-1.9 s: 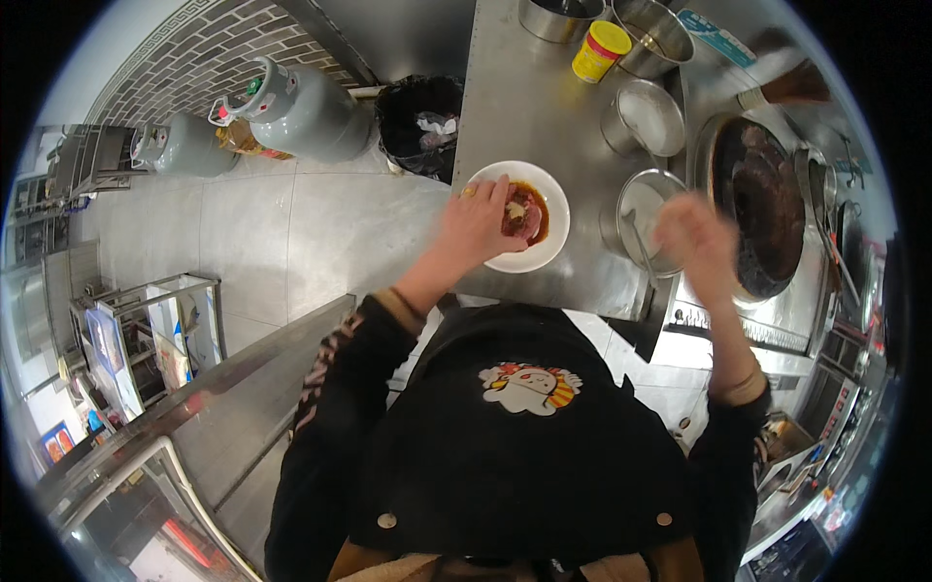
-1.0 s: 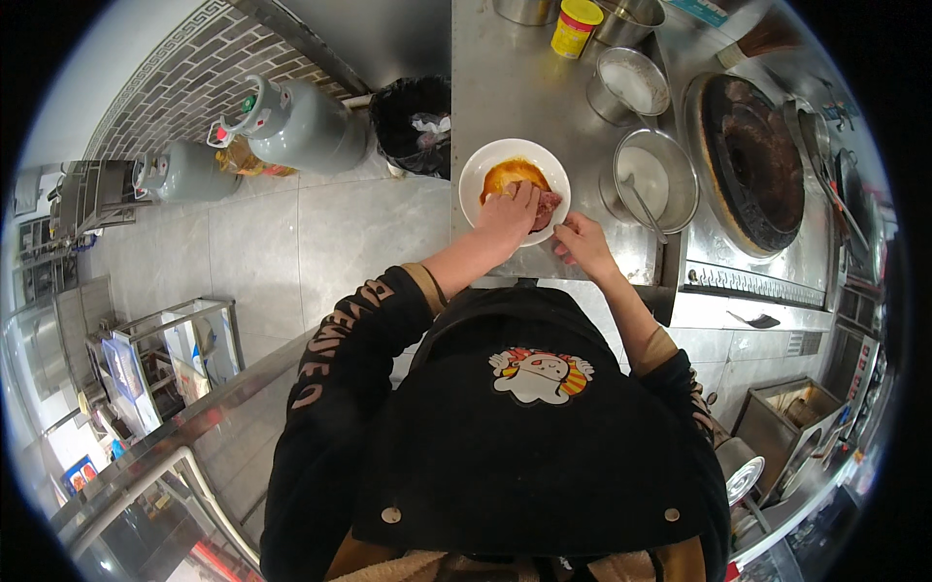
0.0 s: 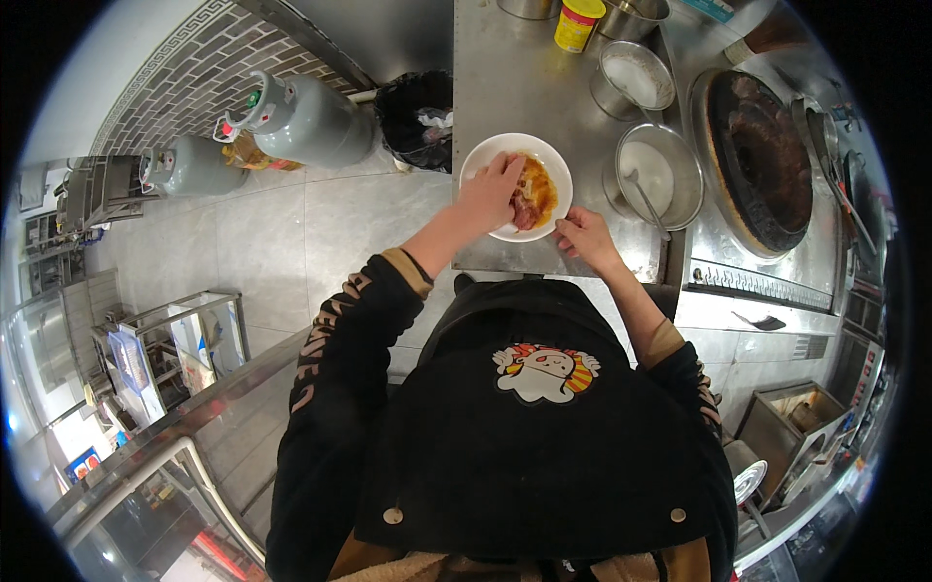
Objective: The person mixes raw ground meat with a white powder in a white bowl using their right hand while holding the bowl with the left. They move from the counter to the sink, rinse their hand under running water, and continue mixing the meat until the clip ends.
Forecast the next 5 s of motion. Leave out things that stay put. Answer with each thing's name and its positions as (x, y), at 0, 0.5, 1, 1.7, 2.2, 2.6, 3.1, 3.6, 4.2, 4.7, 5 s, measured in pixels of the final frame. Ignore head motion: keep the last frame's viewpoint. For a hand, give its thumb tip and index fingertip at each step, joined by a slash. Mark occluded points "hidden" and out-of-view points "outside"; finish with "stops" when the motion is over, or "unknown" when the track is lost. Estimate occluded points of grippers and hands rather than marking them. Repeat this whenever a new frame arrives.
raw red meat: (520, 199) (529, 191) (535, 186) (522, 174) (520, 177) (533, 194) (542, 196) (544, 189) (523, 185) (525, 196) (532, 194)
left hand: (509, 196)/(518, 167) (527, 195)/(534, 173) (538, 186)/(546, 157) (510, 190)/(515, 166) (541, 206)/(543, 191) (527, 200)/(531, 184) (540, 202)/(542, 169) (538, 184)/(546, 171) (506, 216)/(517, 189) (510, 199)/(516, 182) (526, 190)/(529, 184)

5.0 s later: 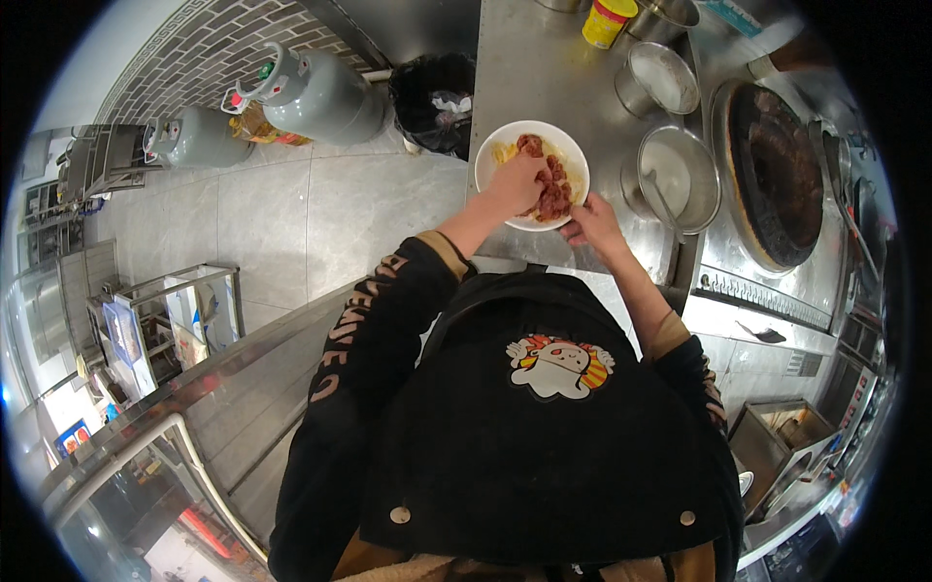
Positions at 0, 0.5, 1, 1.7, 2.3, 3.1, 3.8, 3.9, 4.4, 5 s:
raw red meat: (548, 185) (562, 189) (520, 187) (537, 181) (532, 177) (537, 175) (545, 177) (555, 183) (551, 179) (535, 184)
left hand: (542, 180)/(545, 174) (565, 208)/(576, 182) (523, 175)/(529, 154) (545, 206)/(551, 192) (512, 203)/(518, 182) (525, 211)/(523, 207) (542, 183)/(537, 144) (550, 188)/(546, 163) (555, 200)/(563, 188) (524, 191)/(522, 162)

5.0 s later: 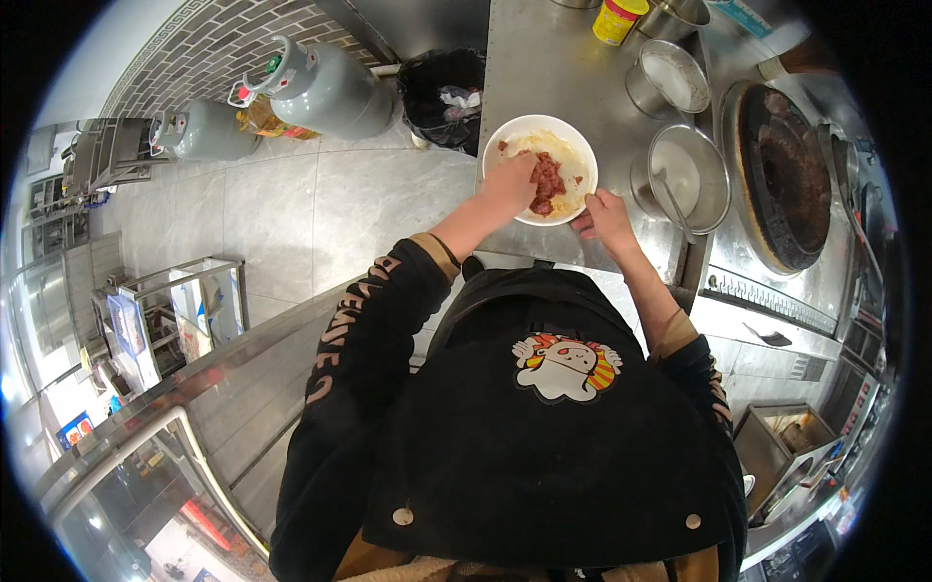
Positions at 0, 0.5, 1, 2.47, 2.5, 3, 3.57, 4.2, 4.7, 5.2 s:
raw red meat: (545, 180) (552, 186) (545, 177) (551, 171) (548, 166) (561, 173) (571, 182) (520, 176) (532, 162) (546, 190)
left hand: (533, 187)/(532, 158) (547, 202)/(564, 187) (523, 158)/(524, 149) (547, 187)/(545, 168) (550, 178)/(545, 159) (548, 190)/(549, 180) (563, 189)/(565, 174) (559, 212)/(561, 201) (523, 167)/(523, 141) (544, 197)/(558, 189)

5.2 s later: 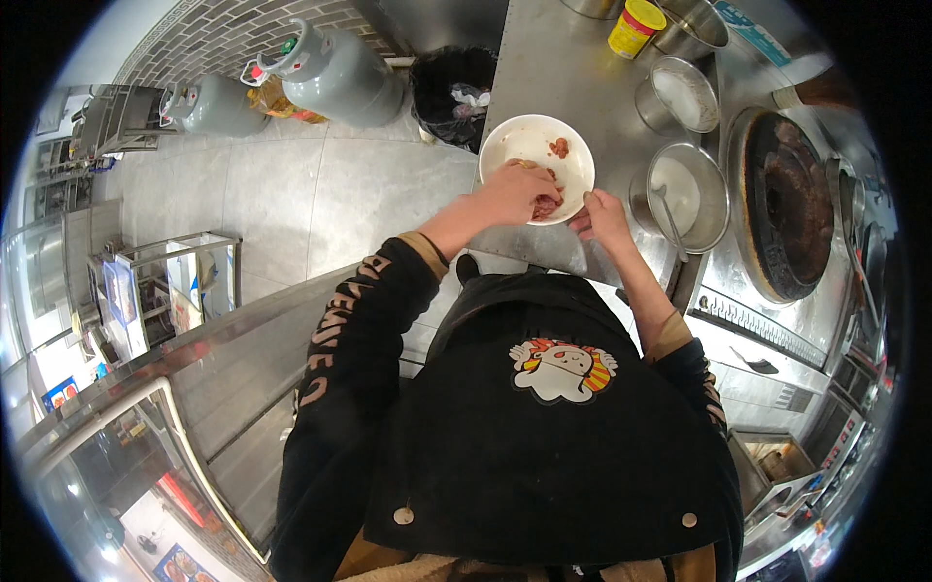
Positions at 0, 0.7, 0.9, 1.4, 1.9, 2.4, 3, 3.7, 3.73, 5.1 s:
white bowl: (537, 170) (535, 168) (539, 167) (526, 164) (350, 189) (258, 188) (202, 188) (164, 199) (164, 199) (134, 191)
raw red meat: (543, 195) (526, 177) (531, 186) (513, 181) (337, 204) (241, 186) (193, 180) (162, 196) (161, 197) (131, 183)
left hand: (541, 202)/(556, 195) (539, 195)/(542, 179) (534, 203)/(531, 158) (518, 192)/(512, 164) (346, 206)/(329, 192) (254, 185)/(248, 174) (196, 184)/(192, 176) (162, 205)/(160, 203) (162, 205)/(159, 203) (131, 184)/(131, 182)
right hand: (586, 193)/(575, 202) (584, 189)/(574, 198) (585, 179)/(579, 187) (571, 177)/(564, 163) (378, 200)/(376, 173) (274, 177)/(270, 167) (208, 168)/(209, 168) (165, 185)/(168, 184) (165, 185)/(167, 184) (133, 177)/(137, 178)

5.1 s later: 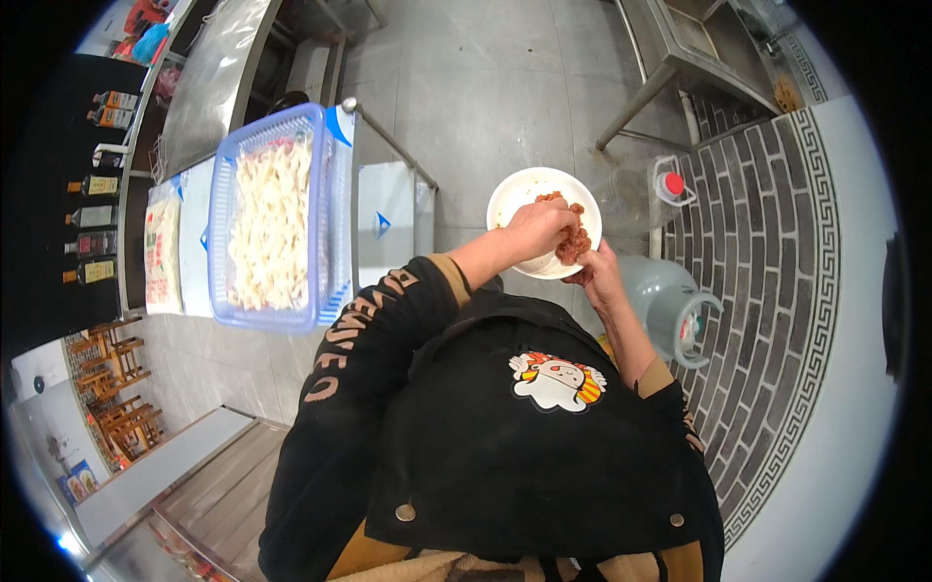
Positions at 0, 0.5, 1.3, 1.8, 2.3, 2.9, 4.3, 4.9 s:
white bowl: (543, 223) (543, 139) (550, 94) (549, 95) (557, 94) stops
raw red meat: (568, 234) (561, 139) (577, 101) (547, 92) (553, 94) (573, 81) (565, 98) (588, 98)
left hand: (564, 234)/(571, 228) (545, 142)/(549, 134) (575, 107)/(578, 99) (564, 95)/(567, 88) (557, 112)/(543, 77) (578, 107)/(583, 101) (560, 90)/(570, 82) (584, 123)/(583, 87)
right hand: (581, 256)/(575, 235) (579, 166)/(574, 148) (596, 108)/(580, 98) (593, 111)/(579, 100) (596, 111)/(586, 103) (597, 113)/(586, 100) (607, 118)/(595, 104) (600, 119)/(589, 108)

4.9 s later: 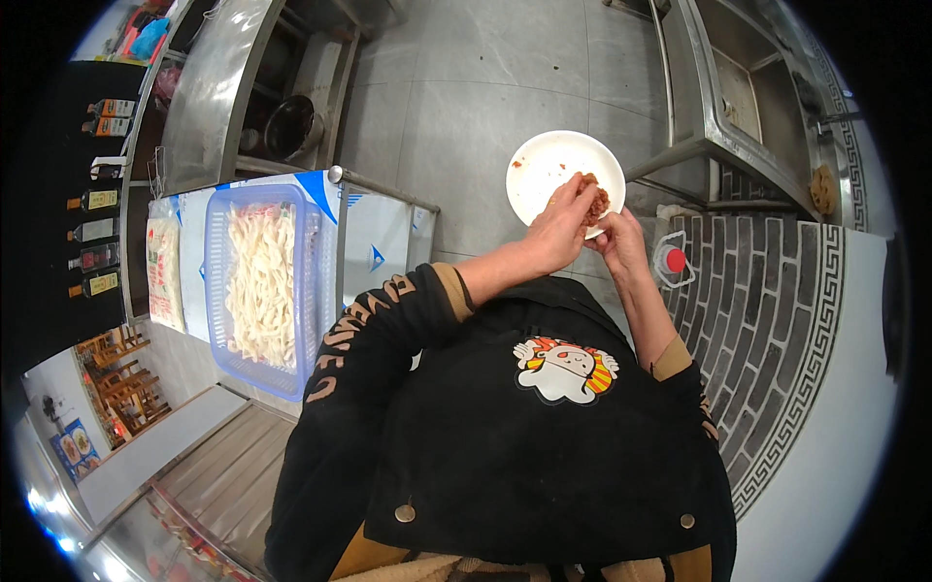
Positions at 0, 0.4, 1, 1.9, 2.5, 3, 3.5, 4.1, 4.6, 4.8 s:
raw red meat: (594, 199) (569, 179) (568, 193) (560, 200) (590, 208) (580, 201) (592, 213) (549, 187) (536, 189) (540, 189)
left hand: (584, 227)/(592, 185) (567, 181)/(571, 168) (563, 163)/(559, 142) (554, 216)/(567, 185) (580, 229)/(589, 214) (594, 188)/(585, 166) (578, 230)/(586, 229) (598, 219)/(599, 215) (609, 209)/(616, 199) (587, 220)/(600, 214)

